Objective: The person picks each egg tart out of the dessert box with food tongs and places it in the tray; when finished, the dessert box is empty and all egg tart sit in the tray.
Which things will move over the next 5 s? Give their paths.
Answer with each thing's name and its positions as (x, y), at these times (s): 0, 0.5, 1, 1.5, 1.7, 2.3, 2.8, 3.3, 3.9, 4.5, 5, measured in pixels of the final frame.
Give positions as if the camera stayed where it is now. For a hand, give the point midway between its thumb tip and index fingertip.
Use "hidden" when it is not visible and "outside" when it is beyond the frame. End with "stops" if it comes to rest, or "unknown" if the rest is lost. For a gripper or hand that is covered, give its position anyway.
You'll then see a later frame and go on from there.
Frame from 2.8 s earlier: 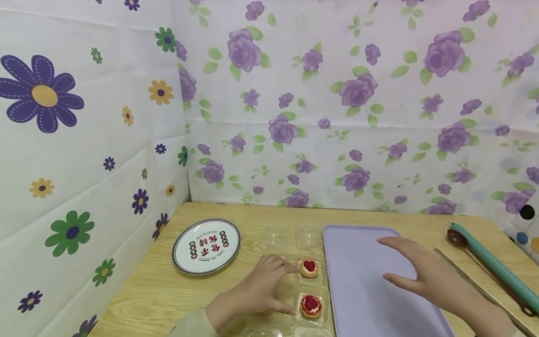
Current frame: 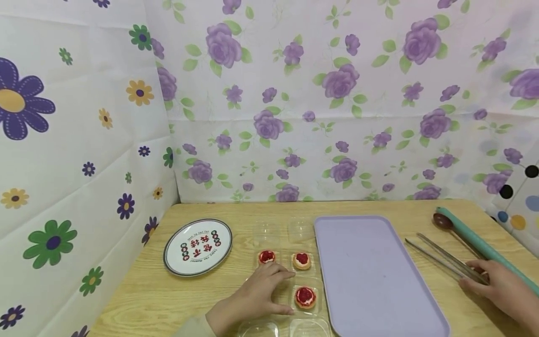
metal food tongs: (459, 271) (452, 255) (424, 251) (390, 272) (384, 281) (373, 287) (364, 289) (362, 289) (369, 284) (402, 289) (420, 298)
egg tart with red topping: (305, 298) (305, 298) (305, 298) (305, 298) (305, 298) (305, 298) (305, 298) (304, 295) (306, 285) (332, 273) (357, 277)
right hand: (453, 270) (454, 256) (429, 257) (392, 277) (377, 285) (357, 291) (348, 289) (347, 289) (351, 287) (382, 290) (408, 300)

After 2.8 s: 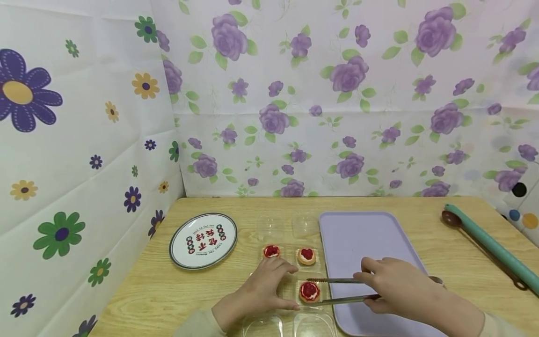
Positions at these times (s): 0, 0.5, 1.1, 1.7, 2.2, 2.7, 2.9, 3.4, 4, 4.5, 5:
metal food tongs: (372, 289) (371, 289) (378, 286) (411, 290) (430, 299) (442, 307) (444, 308) (443, 306) (431, 290) (400, 286) (355, 287)
egg tart with red topping: (309, 292) (308, 291) (311, 281) (337, 270) (363, 274) (376, 279) stops
right hand: (353, 286) (352, 286) (356, 284) (388, 288) (414, 299) (431, 306) (433, 306) (434, 306) (419, 292) (378, 284) (339, 284)

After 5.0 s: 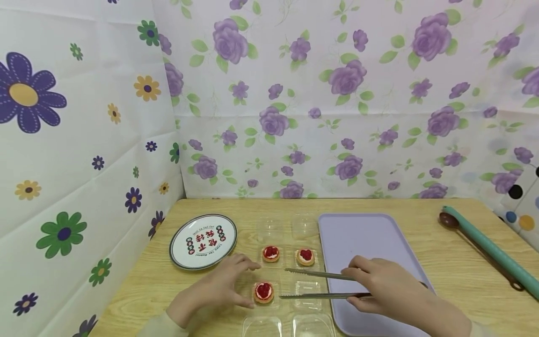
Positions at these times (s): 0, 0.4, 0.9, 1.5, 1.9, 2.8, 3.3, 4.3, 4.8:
metal food tongs: (354, 286) (327, 287) (321, 287) (321, 287) (326, 285) (372, 275) (395, 282) (411, 301) (413, 306)
egg tart with red topping: (264, 292) (264, 292) (264, 292) (263, 292) (265, 283) (303, 260) (324, 261) (348, 280) (349, 283)
right hand: (338, 284) (317, 285) (309, 286) (309, 288) (313, 283) (352, 273) (375, 279) (400, 302) (401, 305)

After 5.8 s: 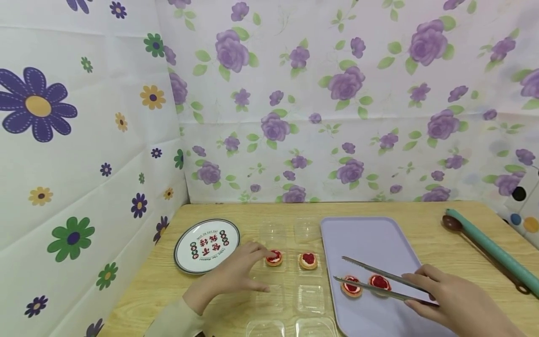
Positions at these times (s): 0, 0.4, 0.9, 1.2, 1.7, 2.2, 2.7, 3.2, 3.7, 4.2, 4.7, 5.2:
metal food tongs: (412, 291) (399, 275) (379, 263) (370, 263) (361, 260) (358, 259) (361, 259) (371, 257) (389, 256) (413, 265) (429, 274) (433, 279)
egg tart with red heart topping: (308, 261) (308, 261) (308, 261) (308, 261) (308, 261) (308, 260) (309, 258) (315, 251) (329, 246) (349, 251) (364, 258) (368, 263)
left hand: (270, 269) (282, 256) (292, 248) (295, 250) (296, 253) stops
right hand: (394, 291) (382, 273) (366, 262) (358, 261) (349, 261) (347, 263) (348, 261) (355, 257) (373, 256) (394, 266) (411, 275) (416, 279)

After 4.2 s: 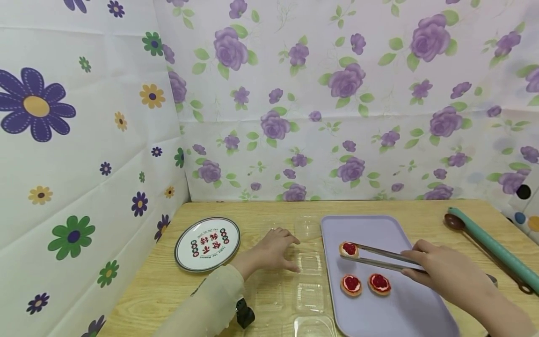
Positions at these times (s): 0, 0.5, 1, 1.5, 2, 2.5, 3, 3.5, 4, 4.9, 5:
metal food tongs: (413, 265) (430, 274) (433, 279) (438, 274) (425, 263) (396, 254) (363, 253) (341, 254) (326, 252) (317, 250) (318, 250)
egg tart with red heart topping: (349, 250) (364, 257) (368, 262) stops
left hand: (297, 254) (297, 253) (297, 254) (289, 246) (272, 242) (264, 245) (262, 249) stops
right hand: (394, 266) (411, 274) (416, 278) (419, 274) (406, 263) (380, 254) (350, 252) (330, 253) (315, 252) (309, 253) (308, 254)

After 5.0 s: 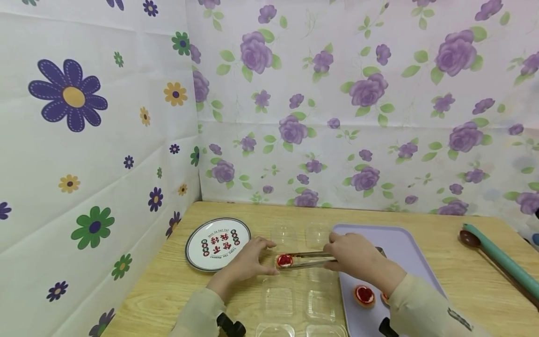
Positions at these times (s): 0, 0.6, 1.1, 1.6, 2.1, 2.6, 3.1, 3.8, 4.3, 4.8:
metal food tongs: (333, 257) (337, 260) (353, 260) (380, 267) (406, 275) (418, 285) (416, 288) (418, 289) (422, 286) (445, 274)
egg tart with red topping: (285, 260) (286, 258) (298, 250) (319, 248) (342, 252) (352, 262) (353, 270) stops
right hand: (323, 260) (325, 261) (340, 258) (365, 265) (390, 273) (399, 284) (398, 288) (399, 289) (408, 284) (436, 271)

